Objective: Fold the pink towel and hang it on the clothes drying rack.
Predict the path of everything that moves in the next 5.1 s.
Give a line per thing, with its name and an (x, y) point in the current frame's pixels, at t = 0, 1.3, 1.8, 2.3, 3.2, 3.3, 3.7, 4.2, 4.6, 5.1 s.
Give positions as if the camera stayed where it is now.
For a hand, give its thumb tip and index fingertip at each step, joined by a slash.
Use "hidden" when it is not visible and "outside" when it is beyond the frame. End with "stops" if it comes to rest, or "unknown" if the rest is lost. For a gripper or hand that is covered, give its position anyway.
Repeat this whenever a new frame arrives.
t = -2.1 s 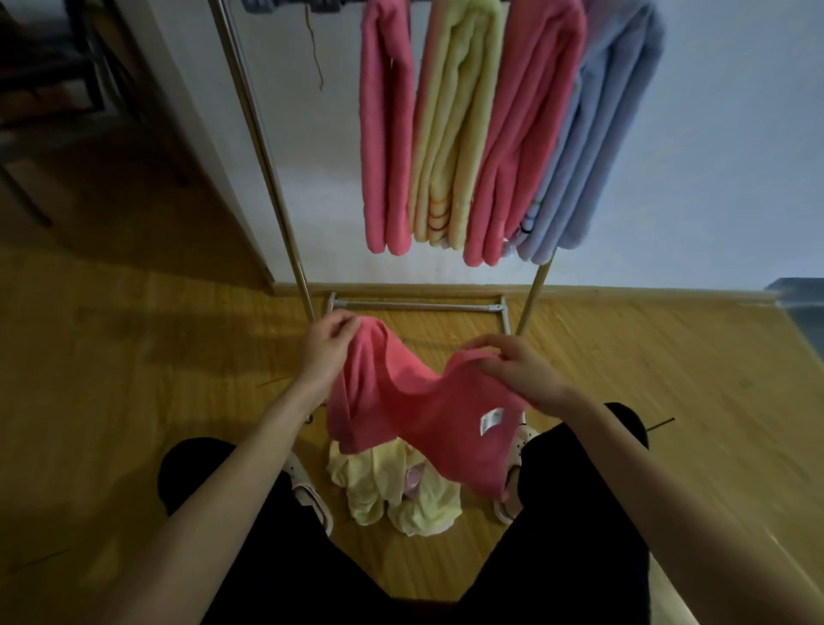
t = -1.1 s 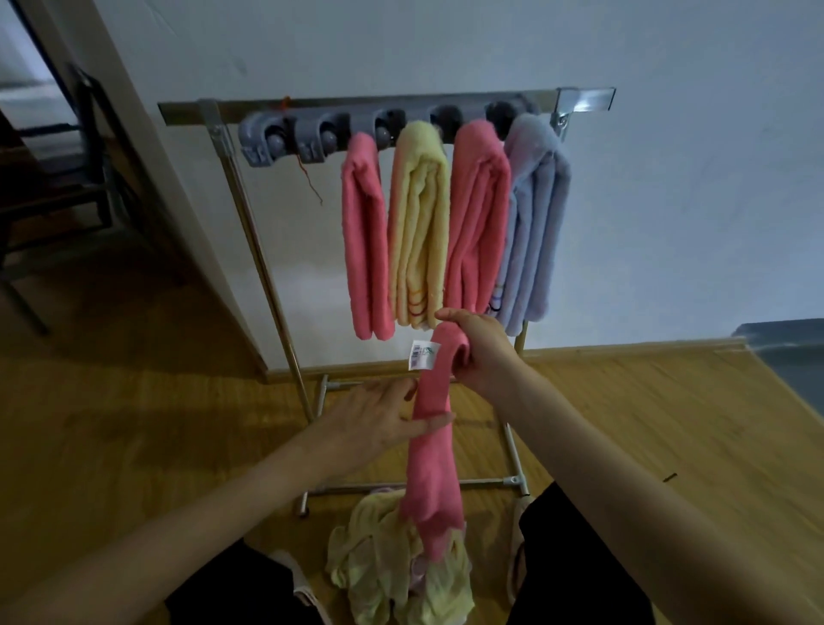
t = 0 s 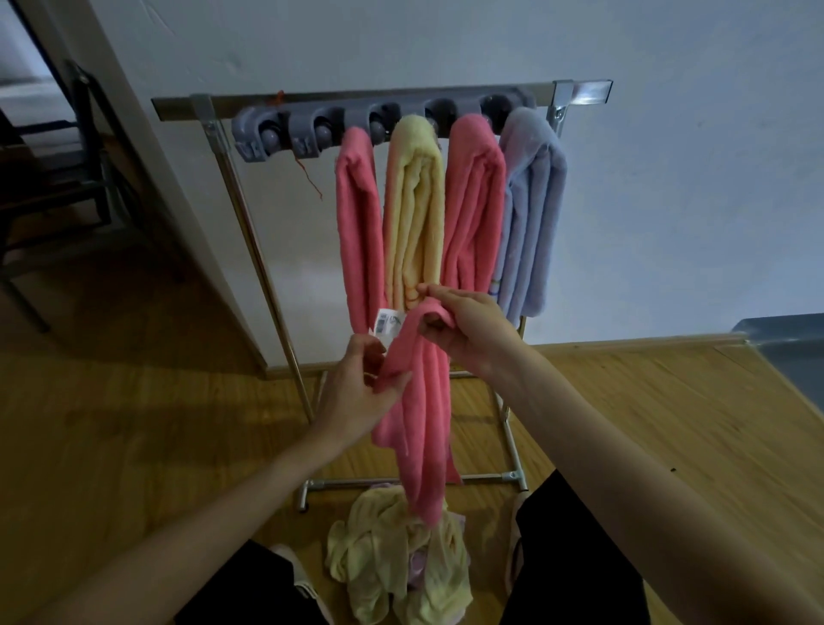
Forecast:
pink towel: (420, 406) (408, 416) (384, 409) (378, 407) (369, 397) (374, 405) (384, 419) (387, 399) (402, 409) (409, 421)
left hand: (412, 372)/(389, 350) (348, 333)/(362, 334) (335, 317)/(352, 316) (327, 305)/(343, 310) (317, 299)/(334, 302) (311, 309)/(326, 311) (319, 353)/(313, 358) (323, 308)/(356, 315) (374, 348)/(414, 341) (375, 379)/(390, 374)
right hand: (428, 290)/(415, 290) (446, 348)/(441, 338) (430, 379)/(447, 388) (431, 359)/(420, 347) (405, 390)/(417, 393) (423, 368)/(427, 370) (442, 347)/(436, 344) (464, 310)/(466, 297) (447, 292)/(435, 277) (432, 306)/(418, 296)

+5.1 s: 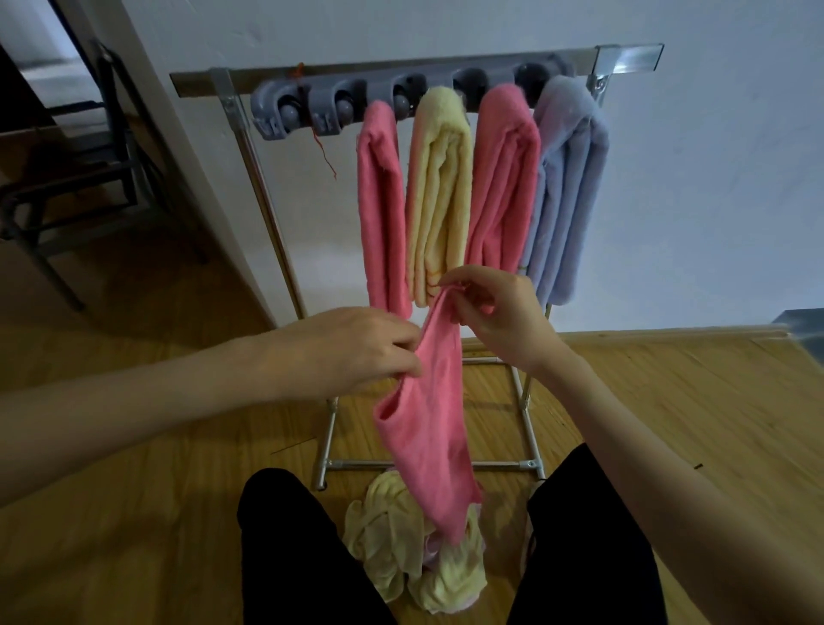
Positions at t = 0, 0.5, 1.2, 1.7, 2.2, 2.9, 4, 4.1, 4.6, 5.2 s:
pink towel: (431, 415) (432, 411) (431, 402) (426, 388) (416, 379) (408, 388) (392, 276) (387, 256) (362, 54) (386, 138)
left hand: (397, 370)/(413, 365) (425, 317)/(423, 314) (433, 286)/(417, 292) (403, 298)/(390, 261) (412, 420)/(409, 408) (429, 345)/(426, 355) (323, 287)/(348, 285) (313, 266)/(348, 260) (269, 61)/(303, 36) (325, 139)/(343, 114)
right hand: (458, 295)/(442, 284) (467, 295)/(457, 297) (445, 294)/(442, 279) (438, 272)/(429, 259) (434, 267)/(433, 265) (492, 386)/(493, 393) (435, 245)/(414, 236) (436, 232)/(413, 245) (431, 49)/(409, 44) (394, 175)/(390, 128)

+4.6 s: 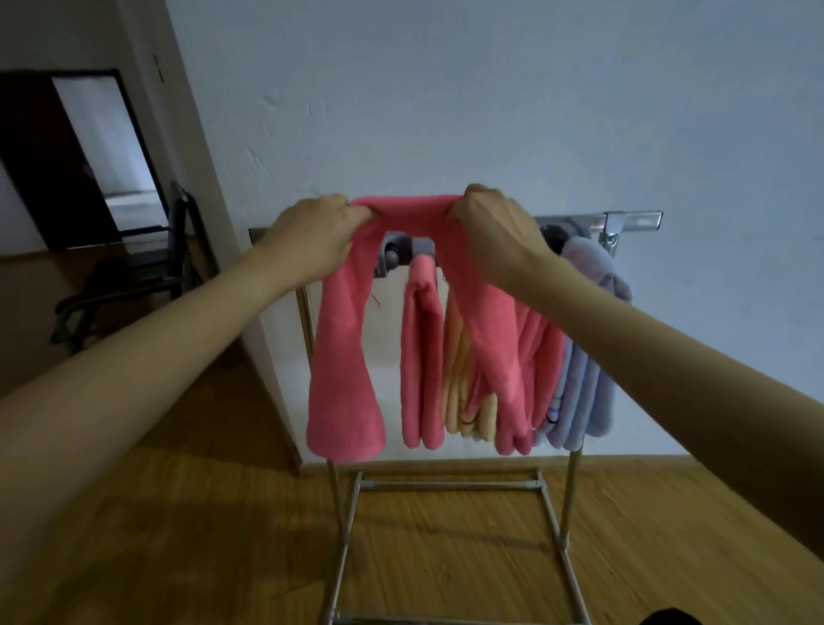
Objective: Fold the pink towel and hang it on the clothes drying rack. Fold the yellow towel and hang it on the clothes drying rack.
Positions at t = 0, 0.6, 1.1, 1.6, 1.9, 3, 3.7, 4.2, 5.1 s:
pink towel: (407, 213) (419, 261) (422, 317) (416, 321) (422, 332) (400, 330) (415, 375) (435, 354) (435, 354)
left hand: (343, 232)/(370, 213) (377, 283)/(393, 263) (397, 362)/(400, 344) (392, 376)/(401, 370) (433, 368)/(402, 351) (365, 345)/(359, 345) (410, 466)/(409, 435) outside outside
right hand: (477, 226)/(457, 221) (437, 315)/(434, 275) (452, 326)/(436, 306) (457, 329)/(440, 301) (448, 329)/(442, 306) (434, 373)/(441, 366) (455, 441)/(455, 425) outside/(461, 622) outside

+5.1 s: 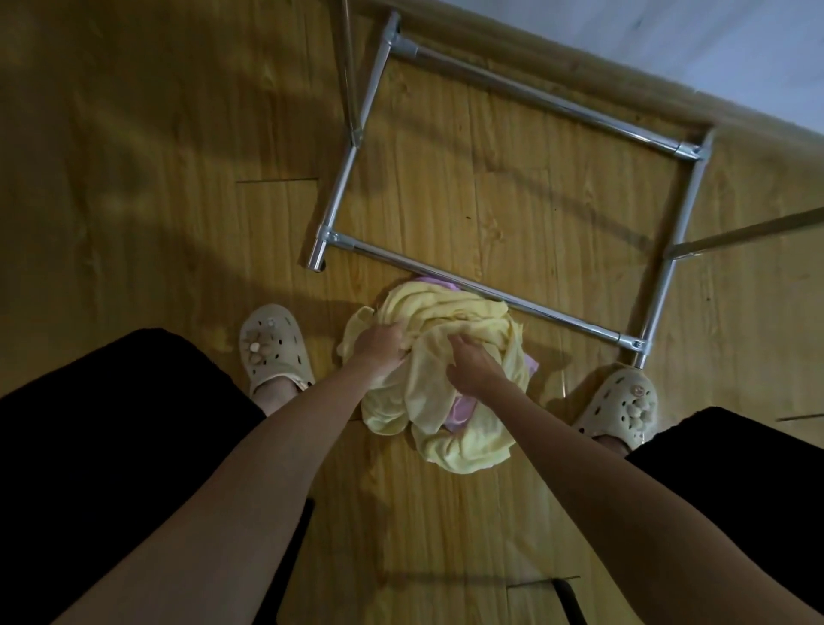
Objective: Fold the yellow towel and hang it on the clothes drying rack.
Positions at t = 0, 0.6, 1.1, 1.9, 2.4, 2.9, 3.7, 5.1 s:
yellow towel: (422, 354) (432, 378) outside hidden hidden hidden hidden hidden
left hand: (404, 345)/(397, 337) (473, 356)/(448, 367) (643, 406)/(617, 381) unknown
right hand: (451, 364)/(450, 331) (472, 365)/(462, 327) (613, 426)/(617, 405) outside unknown

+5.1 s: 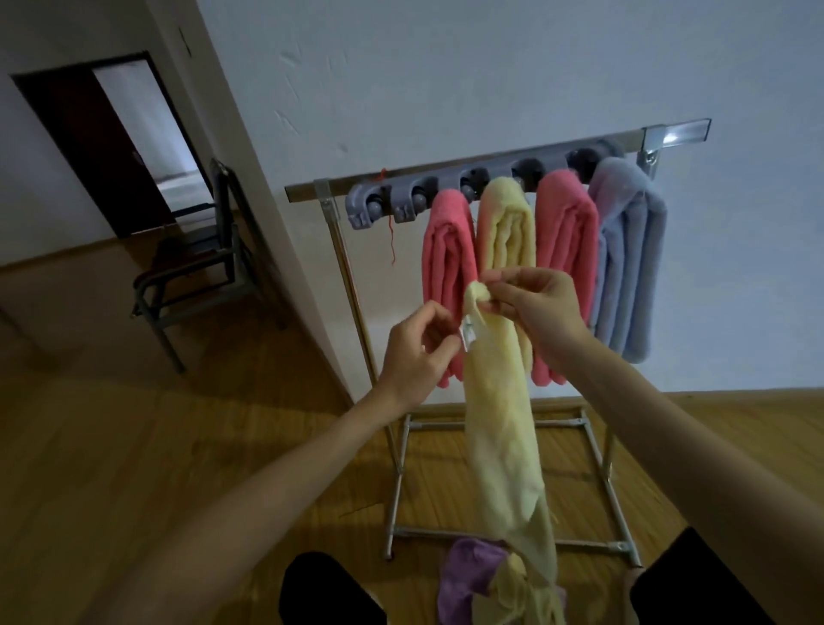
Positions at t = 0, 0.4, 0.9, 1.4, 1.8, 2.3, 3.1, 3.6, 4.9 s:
yellow towel: (500, 425) (482, 433) (486, 419) (487, 427) (489, 431) (456, 439) (462, 436) (502, 465) (504, 475)
left hand: (461, 329)/(456, 333) (486, 336)/(466, 344) (432, 361)/(435, 339) (441, 393)/(461, 387) (448, 350)/(449, 351) (432, 319)/(435, 330) (426, 301)/(426, 310) (459, 396)/(436, 397) (461, 367)/(430, 371)
right hand: (490, 290)/(485, 284) (479, 298)/(472, 292) (515, 300)/(504, 288) (504, 325)/(506, 318) (525, 326)/(524, 316) (513, 375)/(481, 374) (452, 414)/(477, 405) (508, 358)/(534, 371) (549, 364)/(554, 364)

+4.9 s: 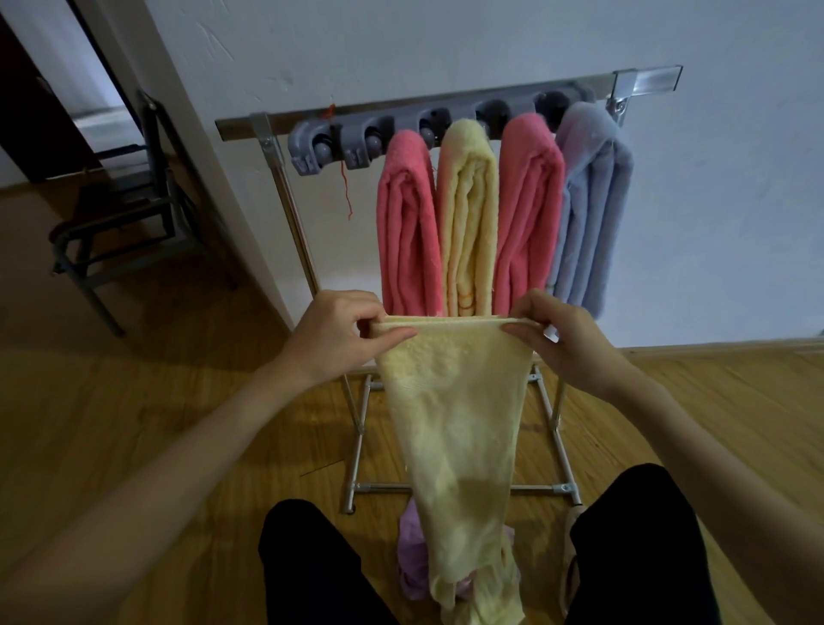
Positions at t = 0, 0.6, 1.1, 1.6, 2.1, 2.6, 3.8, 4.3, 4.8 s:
yellow towel: (458, 438) (468, 417) (464, 417) (459, 438) (441, 443) (435, 440) (410, 422) (388, 423) (426, 387)
left hand: (415, 329)/(383, 333) (414, 347)/(427, 312) (390, 385)/(442, 374) (424, 371)/(438, 370) (447, 324)/(439, 317) (442, 302)/(439, 296) (396, 281)/(363, 258) (386, 435)/(378, 411) (401, 385)/(405, 381)
right hand: (507, 324)/(512, 324) (501, 278)/(498, 280) (469, 291)/(465, 290) (468, 296)/(468, 292) (457, 301)/(459, 295) (452, 310)/(439, 291) (423, 304)/(420, 300) (390, 302)/(382, 307) (527, 330)/(527, 328)

